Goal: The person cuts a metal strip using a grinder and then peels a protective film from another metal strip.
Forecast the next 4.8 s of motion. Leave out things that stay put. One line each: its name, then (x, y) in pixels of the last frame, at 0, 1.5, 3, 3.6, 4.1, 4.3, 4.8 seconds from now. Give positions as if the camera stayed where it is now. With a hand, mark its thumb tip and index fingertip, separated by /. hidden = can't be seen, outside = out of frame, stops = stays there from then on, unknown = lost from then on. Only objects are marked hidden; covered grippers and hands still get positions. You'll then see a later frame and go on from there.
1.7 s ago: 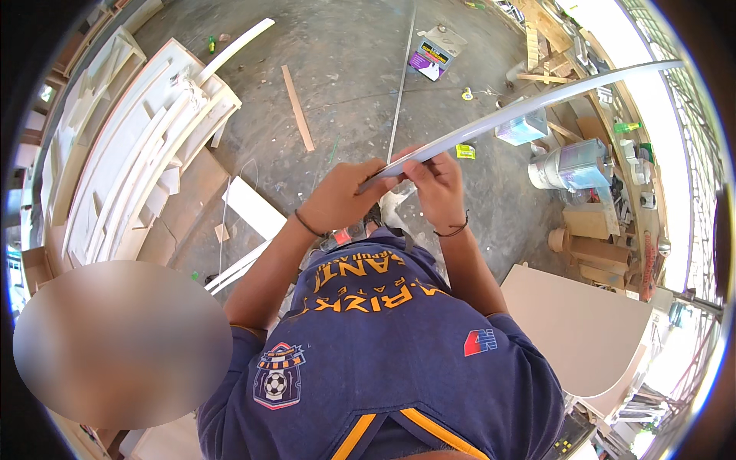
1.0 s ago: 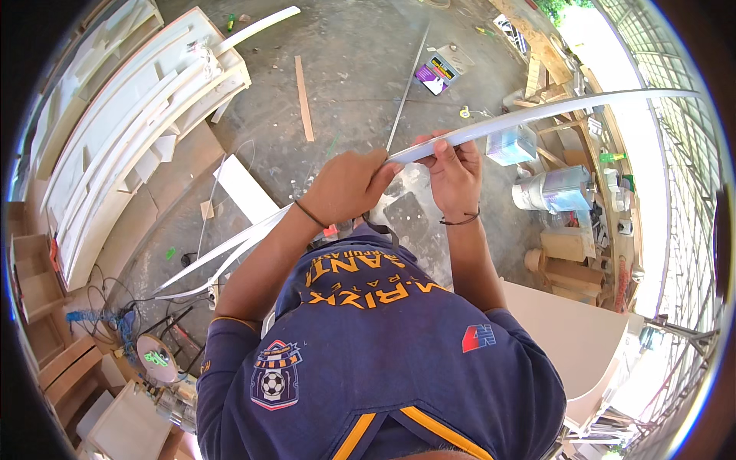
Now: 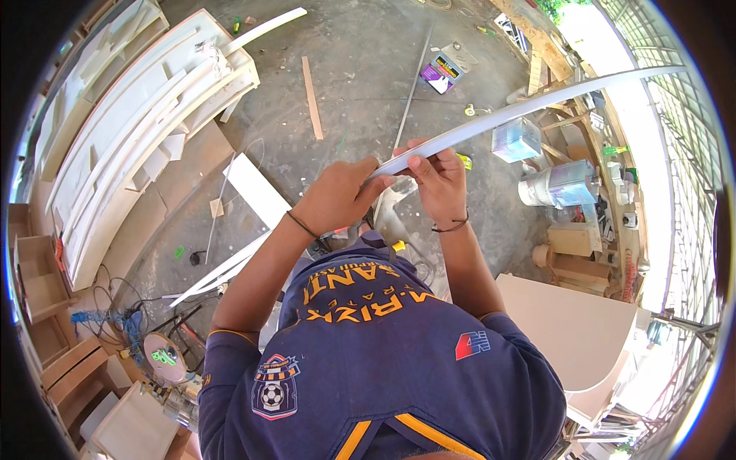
long silver metal strip: (419, 153) (473, 138) (469, 141) (475, 144) (466, 141) (466, 141) (453, 139)
left hand: (389, 181)/(370, 182) (447, 153)/(438, 151) (450, 159)/(439, 156) (460, 156)/(447, 155) (450, 158)/(437, 154) (451, 155)/(438, 153) (439, 155)/(421, 157)
right hand: (414, 157)/(410, 144) (487, 131)/(480, 125) (479, 136)/(471, 129) (484, 139)/(478, 132) (481, 134)/(474, 125) (472, 137)/(465, 129) (468, 130)/(462, 121)

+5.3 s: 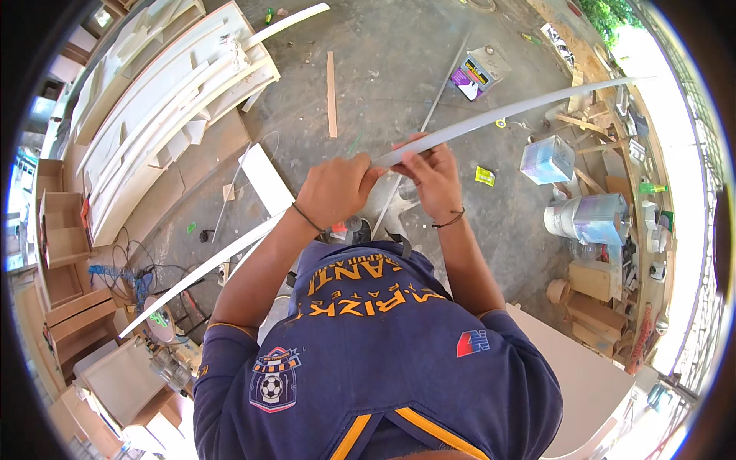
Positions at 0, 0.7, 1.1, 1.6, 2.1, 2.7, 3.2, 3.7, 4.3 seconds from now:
long silver metal strip: (396, 156) (375, 166) (382, 158) (371, 166) (373, 170) (383, 180) (369, 163) (319, 176) (300, 202)
left hand: (381, 172)/(358, 177) (359, 186)/(341, 189) (370, 174)/(354, 185) (356, 182)/(344, 192) (361, 184)/(356, 198) (376, 190)/(376, 205) (361, 191)/(362, 200) (294, 205)/(300, 219) (284, 223)/(290, 233)
right hand: (411, 150)/(409, 141) (391, 159)/(389, 149) (385, 161)/(384, 149) (385, 155)/(382, 145) (381, 163)/(380, 152) (393, 167)/(391, 161) (356, 179)/(352, 172) (313, 176)/(316, 173) (286, 212)/(284, 213)

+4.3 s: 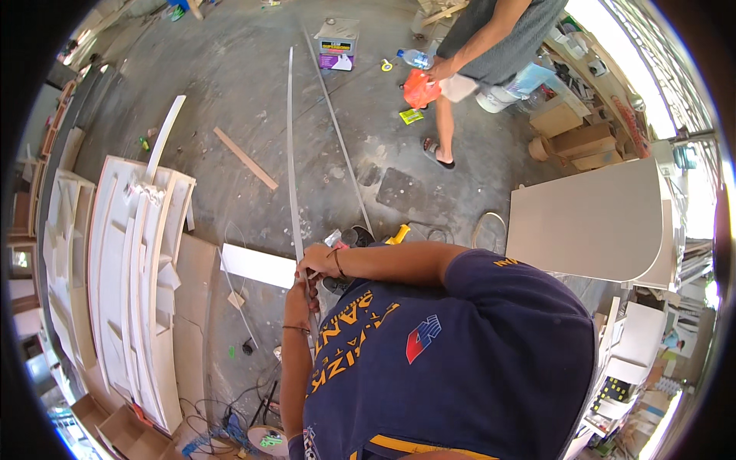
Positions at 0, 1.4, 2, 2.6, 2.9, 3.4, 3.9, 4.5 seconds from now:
long silver metal strip: (300, 253) (291, 267) (298, 281) (305, 265) (302, 247) (315, 213) (313, 175) (309, 118)
left hand: (303, 278)/(314, 282) (295, 291)/(303, 301) (295, 293)/(306, 298) (308, 290)/(318, 296) (311, 284)/(320, 299) (318, 231)/(333, 245) (315, 184)/(328, 192) (312, 126)/(322, 130)
right hand: (297, 269)/(296, 272) (293, 283)/(293, 287) (298, 288)/(301, 290) (385, 237)/(390, 234) (443, 209)/(446, 209) (467, 129)/(472, 124) (390, 130)/(382, 128) (328, 115)/(326, 123)

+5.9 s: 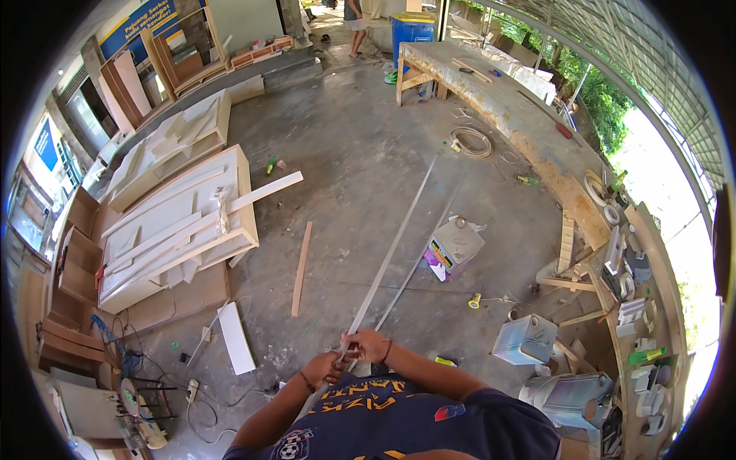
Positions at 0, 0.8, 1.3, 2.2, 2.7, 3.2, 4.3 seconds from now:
left hand: (339, 353)/(347, 362) (341, 365)/(344, 376) (336, 382)/(335, 382) (329, 361)/(335, 370) (336, 358)/(339, 370) (331, 365)/(335, 376) (327, 371)/(333, 382)

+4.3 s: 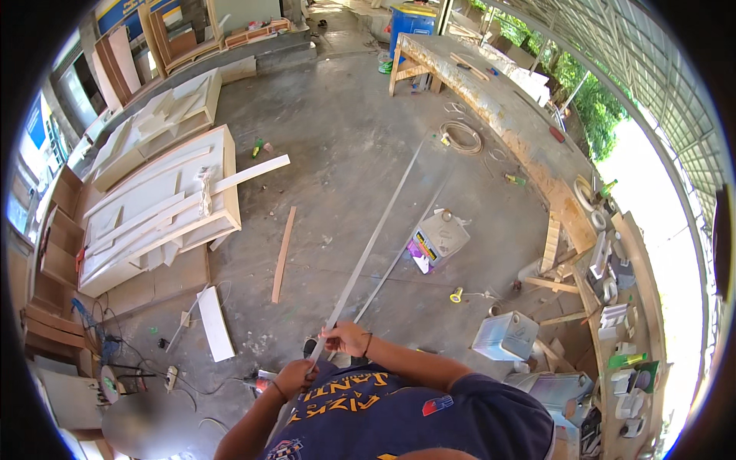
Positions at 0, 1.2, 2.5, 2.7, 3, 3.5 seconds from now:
long silver metal strip: (325, 333) (319, 346) (266, 372) (269, 374) (274, 380) (268, 372)
left hand: (311, 361)/(317, 373) (312, 353)/(321, 363) (260, 379)/(261, 385) (264, 381)/(268, 389) (269, 387)/(277, 396) (255, 391)/(262, 402)
right hand: (323, 334)/(322, 333) (320, 337)/(317, 336) (270, 359)/(268, 361) (273, 360)/(272, 362) (276, 372)/(273, 371) (268, 366)/(270, 363)

